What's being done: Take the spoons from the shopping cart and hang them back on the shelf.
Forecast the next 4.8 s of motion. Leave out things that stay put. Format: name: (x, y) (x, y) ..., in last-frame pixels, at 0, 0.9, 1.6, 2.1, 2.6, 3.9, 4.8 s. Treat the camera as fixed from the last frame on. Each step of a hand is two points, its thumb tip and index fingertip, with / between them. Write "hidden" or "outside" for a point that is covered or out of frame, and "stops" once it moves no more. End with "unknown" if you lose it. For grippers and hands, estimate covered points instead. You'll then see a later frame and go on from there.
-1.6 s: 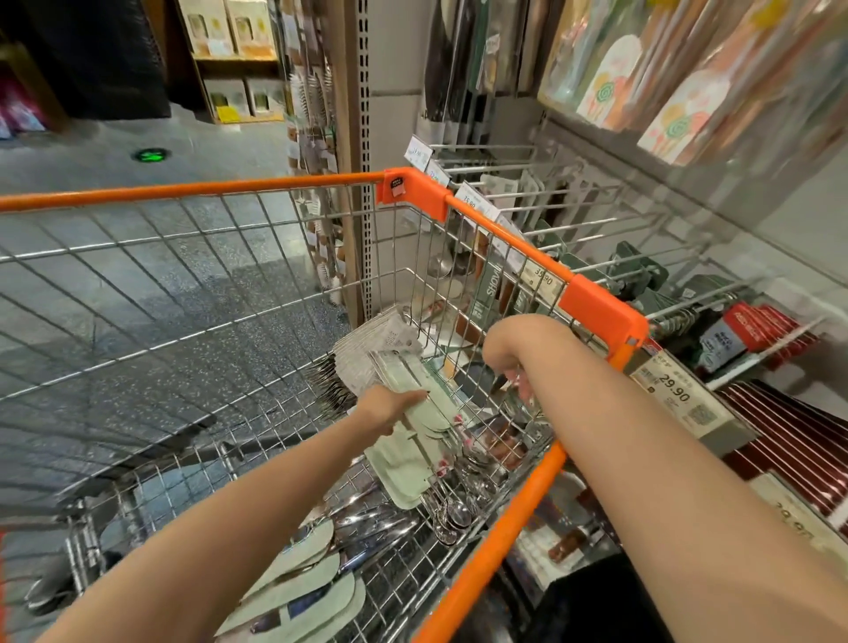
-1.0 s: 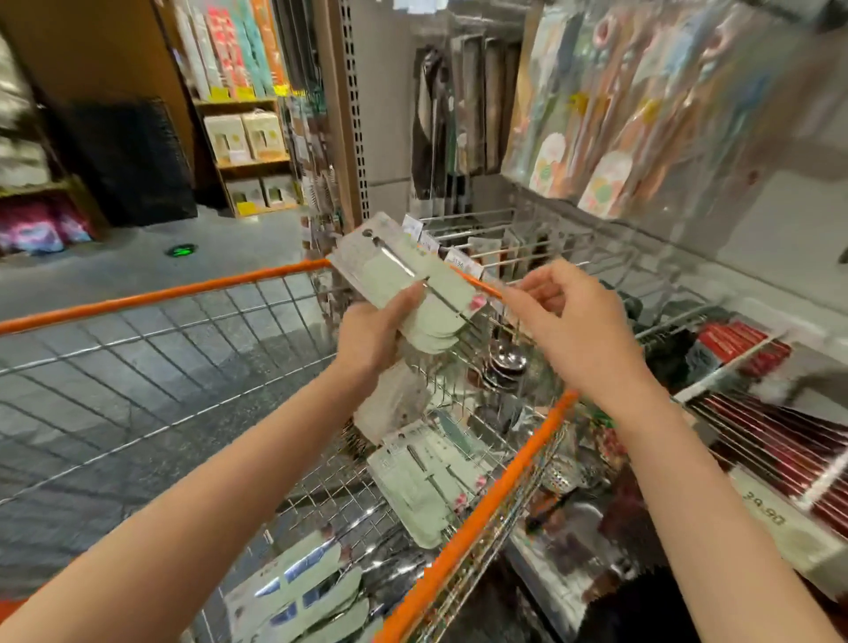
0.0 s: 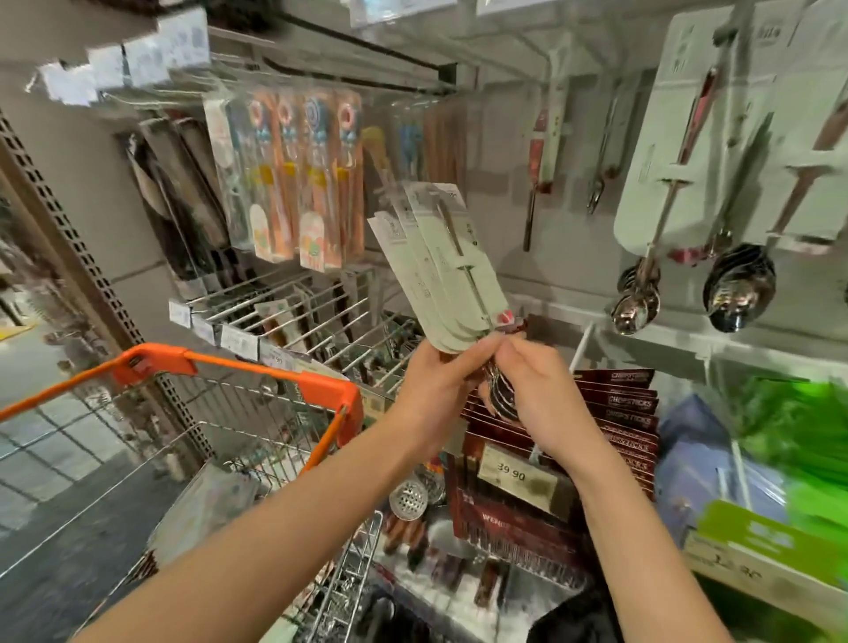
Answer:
steel spoon on pale green card: (466, 265) (630, 214) (672, 189) (674, 177) (674, 177) (674, 177) hidden
steel spoon on pale green card: (435, 274) (450, 260) (489, 277) (499, 278) (477, 280) (595, 182) (670, 181)
steel spoon on pale green card: hidden (399, 259) (436, 274) (445, 279) (428, 289) (453, 278) (461, 284)
steel spoon on pale green card: hidden (380, 255) (408, 265) (414, 275) (391, 286) (405, 280) (411, 288)
left hand: (500, 341)/(497, 313) (468, 335)/(474, 320) (488, 354)/(494, 339) (491, 356)/(498, 336) (478, 350)/(484, 336) (474, 343)/(476, 328) (478, 349)/(478, 333)
right hand: (495, 338)/(463, 351) (579, 316)/(542, 338) (624, 298)/(572, 311) (558, 306)/(530, 366) (446, 390)/(464, 402) (610, 317)/(590, 326) (598, 316)/(584, 343)

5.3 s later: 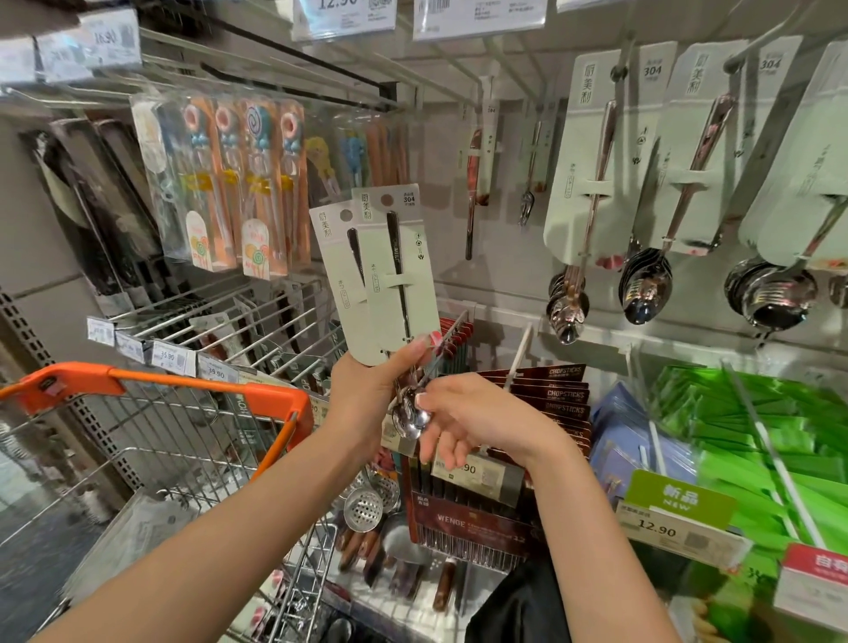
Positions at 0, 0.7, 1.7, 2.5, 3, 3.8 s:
steel spoon on pale green card: (400, 281) (435, 247) (582, 190) (597, 192) (597, 192) hidden
steel spoon on pale green card: (356, 297) (358, 283) (383, 278) (368, 271) (531, 215) (578, 192)
left hand: (429, 344)/(412, 323) (396, 327)/(410, 314) (409, 329)/(419, 320) (402, 321)/(410, 313) (381, 307)/(407, 310) (373, 309)/(410, 317)
right hand: (414, 394)/(413, 413) (448, 346)/(427, 351) (543, 306)/(537, 310) (401, 376)/(400, 405) (494, 322)/(471, 342) (529, 309)/(499, 328)

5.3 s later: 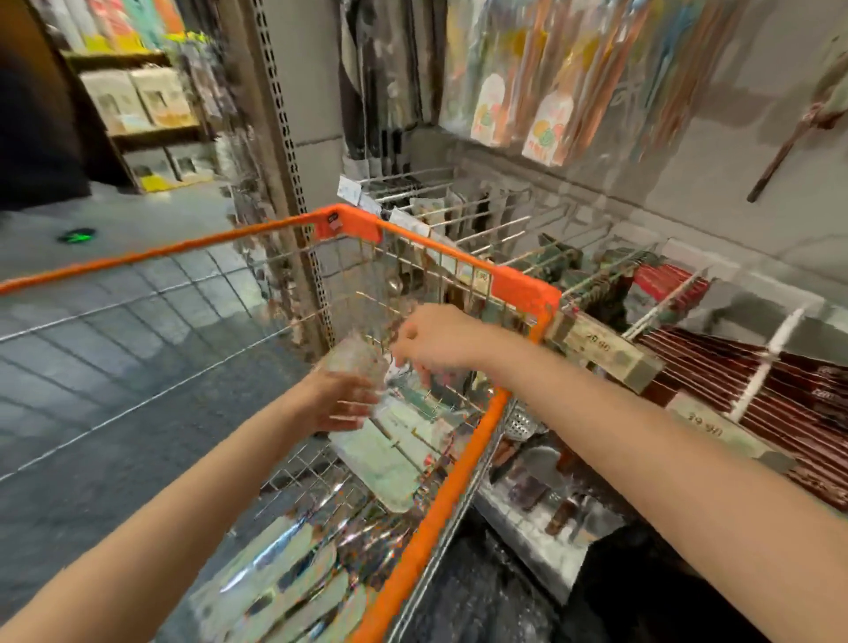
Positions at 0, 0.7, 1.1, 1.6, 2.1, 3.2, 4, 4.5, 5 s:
steel spoon on pale green card: hidden hidden hidden hidden hidden (355, 456) (377, 435) (366, 418) (348, 352)
left hand: (360, 384)/(374, 390) (374, 470)/(384, 473) (379, 467)/(390, 475) (370, 460)/(378, 466) (415, 435)/(400, 458) (364, 469)/(361, 486) (385, 453)/(379, 465) (368, 437)/(370, 448) (355, 366)/(367, 373)
right hand: (399, 345)/(405, 365) (396, 383)/(411, 388) (395, 382)/(414, 385) (398, 382)/(415, 385) (396, 383)/(416, 387) (399, 382)/(418, 384) (398, 381)/(419, 386) (397, 382)/(419, 386) (349, 353)/(385, 361)

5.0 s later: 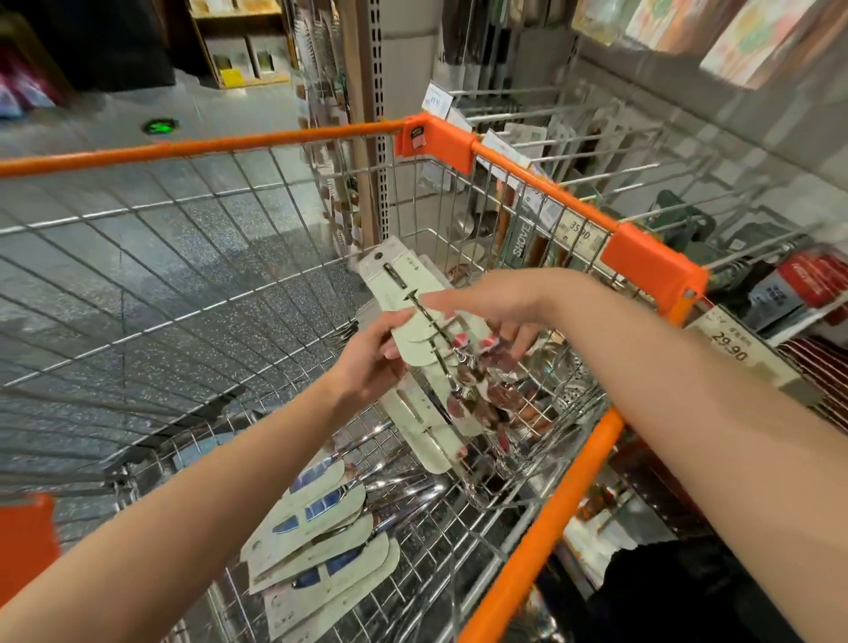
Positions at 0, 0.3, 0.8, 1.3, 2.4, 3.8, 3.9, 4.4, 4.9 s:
steel spoon on pale green card: (413, 297) (428, 221) outside hidden hidden hidden hidden hidden hidden
left hand: (418, 313)/(430, 325) (423, 252)/(448, 263) (737, 52)/(688, 107) outside outside outside outside outside outside
right hand: (416, 300)/(451, 313) (434, 263)/(454, 270) (736, 107)/(717, 102) outside outside outside outside outside outside

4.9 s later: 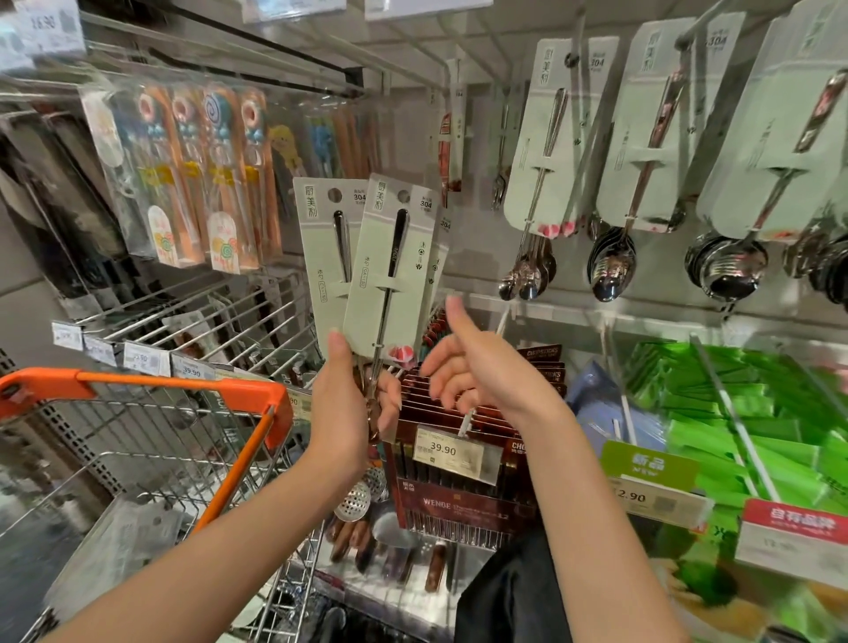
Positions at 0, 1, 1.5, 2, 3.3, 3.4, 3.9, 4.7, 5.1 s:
steel spoon on pale green card: (388, 285) (525, 170) (554, 168) (551, 168) (545, 169) (545, 169) (545, 169) hidden hidden
steel spoon on pale green card: (435, 276) (392, 294) (396, 295) (395, 299) (415, 243) (420, 240) (508, 184) (546, 170) (551, 166)
steel spoon on pale green card: (335, 288) (336, 288) (341, 291) (341, 290) (335, 288) (327, 287) (330, 282) (358, 290) (363, 292)
left hand: (335, 324)/(398, 383) (346, 323)/(396, 378) (347, 329)/(399, 383) (353, 328)/(401, 377) (397, 353)/(391, 340) (393, 352)/(390, 338) (351, 317)/(379, 345) (380, 330)/(400, 366) (383, 332)/(400, 368)
right hand: (442, 298)/(418, 377) (527, 240)/(500, 268) (572, 228)/(542, 263) (517, 270)/(503, 298) (418, 294)/(411, 310) (399, 310)/(402, 316) (469, 271)/(460, 276) (533, 261)/(539, 257) (527, 284)/(529, 263)

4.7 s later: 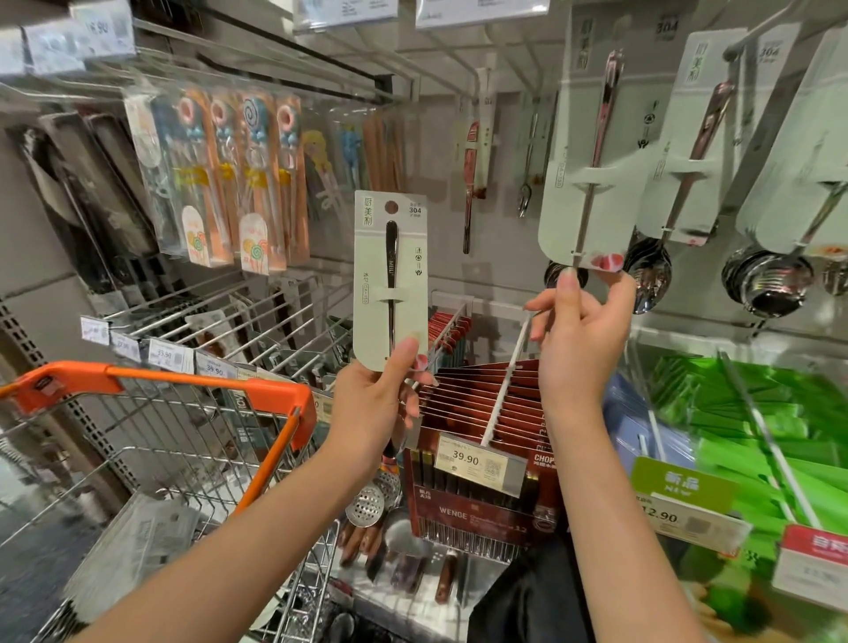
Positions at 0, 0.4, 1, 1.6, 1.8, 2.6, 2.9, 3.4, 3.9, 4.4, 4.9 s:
steel spoon on pale green card: (391, 294) (396, 297) (394, 294) (376, 285) (376, 287) (591, 186) (588, 179) (578, 180) (594, 176) (593, 177) hidden
left hand: (412, 336)/(429, 372) (416, 337)/(430, 374) (407, 333)/(437, 359) (386, 325)/(410, 356) (375, 327)/(417, 351) (377, 330)/(416, 335) (375, 330)/(415, 335) (378, 332)/(415, 337) (380, 332)/(414, 337) (377, 327)/(389, 326) (161, 401)/(178, 392)
right hand: (570, 270)/(577, 266) (559, 293)/(562, 272) (416, 378)/(413, 402) (388, 396)/(392, 410) (386, 393)/(387, 406) (541, 285)/(533, 309) (537, 284)/(527, 303) (532, 283)/(522, 304) (567, 274)/(560, 297) (492, 339)/(482, 357) (190, 390)/(191, 418)

